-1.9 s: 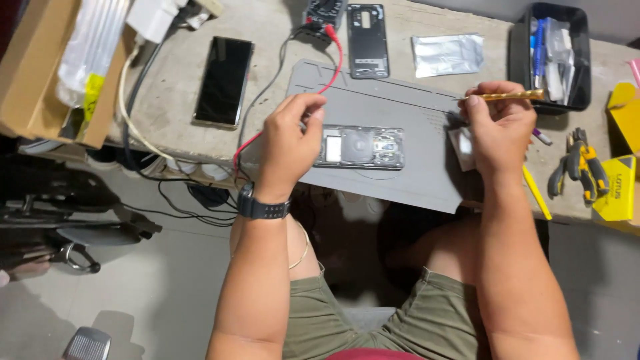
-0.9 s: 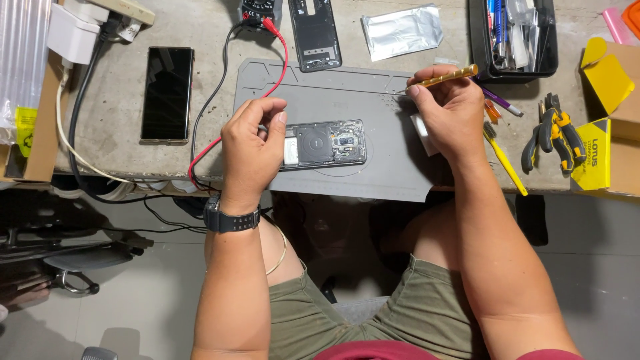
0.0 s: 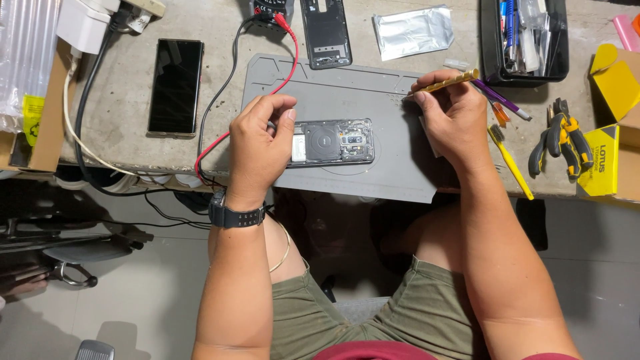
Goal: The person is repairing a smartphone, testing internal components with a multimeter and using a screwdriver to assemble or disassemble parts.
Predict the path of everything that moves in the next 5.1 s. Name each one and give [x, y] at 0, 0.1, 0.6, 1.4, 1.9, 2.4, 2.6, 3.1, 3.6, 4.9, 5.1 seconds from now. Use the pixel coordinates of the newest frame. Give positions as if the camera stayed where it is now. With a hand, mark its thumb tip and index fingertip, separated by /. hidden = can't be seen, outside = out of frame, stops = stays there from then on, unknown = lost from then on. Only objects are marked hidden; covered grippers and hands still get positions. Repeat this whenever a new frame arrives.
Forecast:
gold precision screwdriver: [443, 84] [444, 85] [413, 99] [405, 104] [387, 125] [390, 122] [395, 119] [434, 95] [420, 97] [342, 97] [342, 99]
left hand: [288, 112]/[294, 105] [290, 111]/[295, 105] [357, 135]/[350, 113] [351, 129]/[349, 129] [343, 135]/[343, 140] [344, 138]/[344, 139] [347, 141]/[348, 137] [324, 122]/[324, 129] [319, 116]/[322, 118] [247, 107]/[266, 92] [248, 108]/[268, 94]
right hand: [421, 92]/[421, 82] [420, 91]/[421, 81] [386, 108]/[388, 97] [380, 114]/[381, 104] [361, 134]/[359, 123] [365, 133]/[361, 119] [366, 132]/[363, 119] [405, 109]/[415, 86] [392, 111]/[401, 92] [323, 112]/[324, 100] [324, 113]/[324, 100]

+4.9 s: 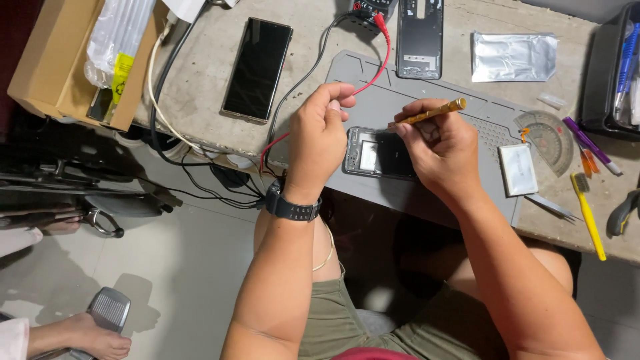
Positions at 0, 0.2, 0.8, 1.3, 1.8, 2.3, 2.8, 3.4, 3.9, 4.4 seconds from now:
gold precision screwdriver: [428, 114] [427, 116] [425, 118] [411, 111] [406, 105] [406, 116] stops
left hand: [328, 105]/[351, 94] [329, 107]/[353, 96] [330, 107]/[353, 97] [408, 125]/[398, 101] [399, 114]/[413, 109] [398, 119]/[409, 117] [329, 107]/[348, 96] [331, 109]/[349, 100] stops
right hand: [403, 125]/[407, 113] [403, 126]/[408, 113] [400, 128]/[403, 117] [398, 123]/[392, 119] [424, 123]/[428, 76] [408, 110]/[399, 93] [408, 112]/[404, 80] [407, 116]/[400, 81] [396, 118]/[403, 78] [397, 116]/[408, 77]

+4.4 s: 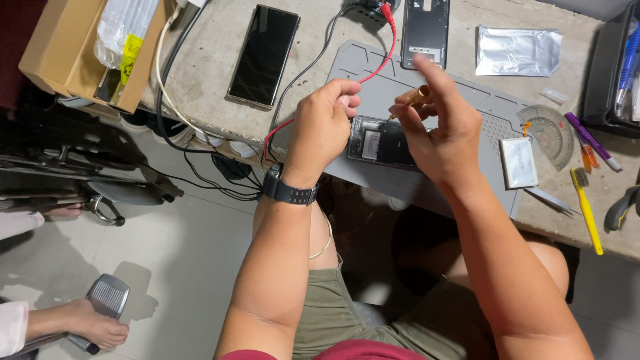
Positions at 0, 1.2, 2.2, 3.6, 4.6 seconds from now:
gold precision screwdriver: [410, 102] [542, 96] [553, 96] [554, 92] [494, 102]
left hand: [341, 101]/[359, 92] [367, 96]/[374, 88] [368, 96]/[373, 88] [394, 98]/[402, 94] [430, 124]/[424, 125]
right hand: [404, 104]/[416, 63] [510, 103]/[519, 95] [520, 103]/[527, 94] [515, 96]/[527, 88] [459, 113]/[469, 101]

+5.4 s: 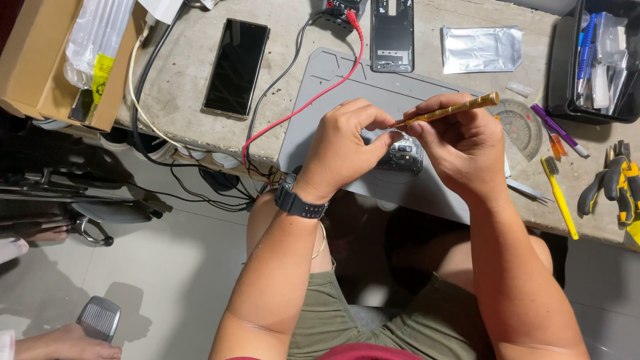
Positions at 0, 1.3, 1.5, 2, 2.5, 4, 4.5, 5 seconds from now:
gold precision screwdriver: [447, 111] [369, 127] [368, 127] [365, 125] [339, 113] [349, 122] [329, 133] [438, 127]
left hand: [395, 134]/[393, 126] [302, 90]/[315, 83] [304, 90]/[316, 84] [347, 143]/[351, 121] [342, 115]/[342, 82] [343, 134]/[355, 105] [325, 145]/[350, 99] [263, 92]/[269, 66]
right hand: [410, 121]/[419, 106] [348, 143]/[348, 136] [349, 144]/[347, 136] [358, 146]/[355, 142] [353, 127]/[348, 82] [348, 123]/[337, 102] [336, 132]/[323, 114] [432, 121]/[447, 94]

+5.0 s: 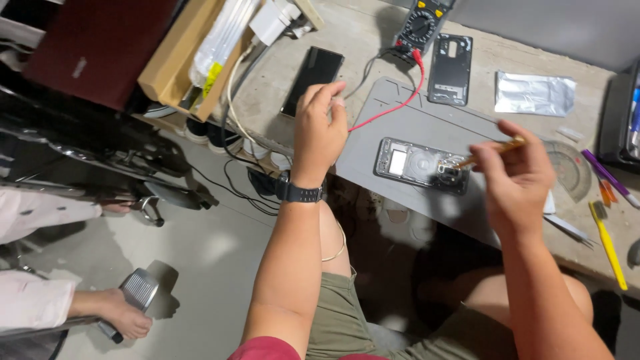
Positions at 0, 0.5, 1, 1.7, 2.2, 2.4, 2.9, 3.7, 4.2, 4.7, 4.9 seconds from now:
gold precision screwdriver: [487, 153] [535, 170] [528, 175] [510, 173] [517, 176] [522, 175] [519, 180] stops
left hand: [335, 105]/[343, 85] [309, 89]/[315, 83] [287, 95]/[303, 76] [284, 106]/[311, 83] [318, 88]/[308, 56] [304, 78]/[308, 51] [293, 94]/[305, 86] [328, 102]/[298, 57] [331, 93]/[299, 47] [332, 82]/[310, 35] [331, 84]/[314, 43]
right hand: [482, 147]/[500, 125] [524, 153]/[533, 139] [515, 156]/[524, 142] [506, 155]/[515, 141] [502, 157]/[511, 143] [500, 158]/[513, 143] [502, 159]/[509, 144] stops

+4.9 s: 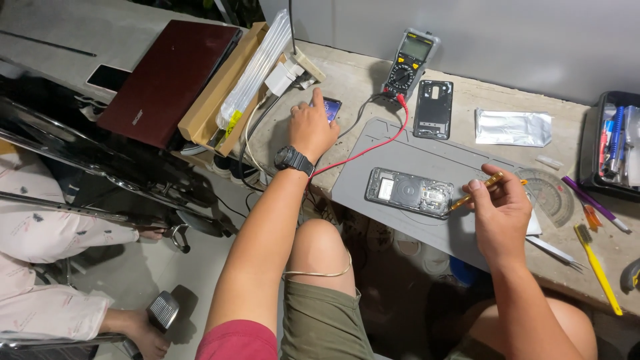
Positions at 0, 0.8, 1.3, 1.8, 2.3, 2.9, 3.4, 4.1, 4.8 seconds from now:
gold precision screwdriver: [474, 193] [475, 192] [494, 173] [464, 188] [472, 182] [460, 198] stops
white charging cable: [329, 275] [329, 275] [329, 275] [329, 275] [329, 275] [329, 275] [329, 275] [323, 255] [394, 251]
left hand: [331, 122]/[316, 91] [422, 207]/[434, 174] [415, 209]/[426, 174] [417, 210]/[426, 177] [412, 213]/[424, 175] [418, 211]/[431, 176] [360, 188]/[360, 163] [289, 285]/[294, 274] [372, 213]/[380, 196]
right hand: [476, 182]/[482, 169] [474, 179]/[484, 164] [493, 179]/[483, 160] [458, 193]/[457, 174] [471, 194]/[460, 188] [447, 195]/[443, 187] [406, 233]/[391, 230] [344, 256]/[339, 254] [439, 266]/[420, 245]

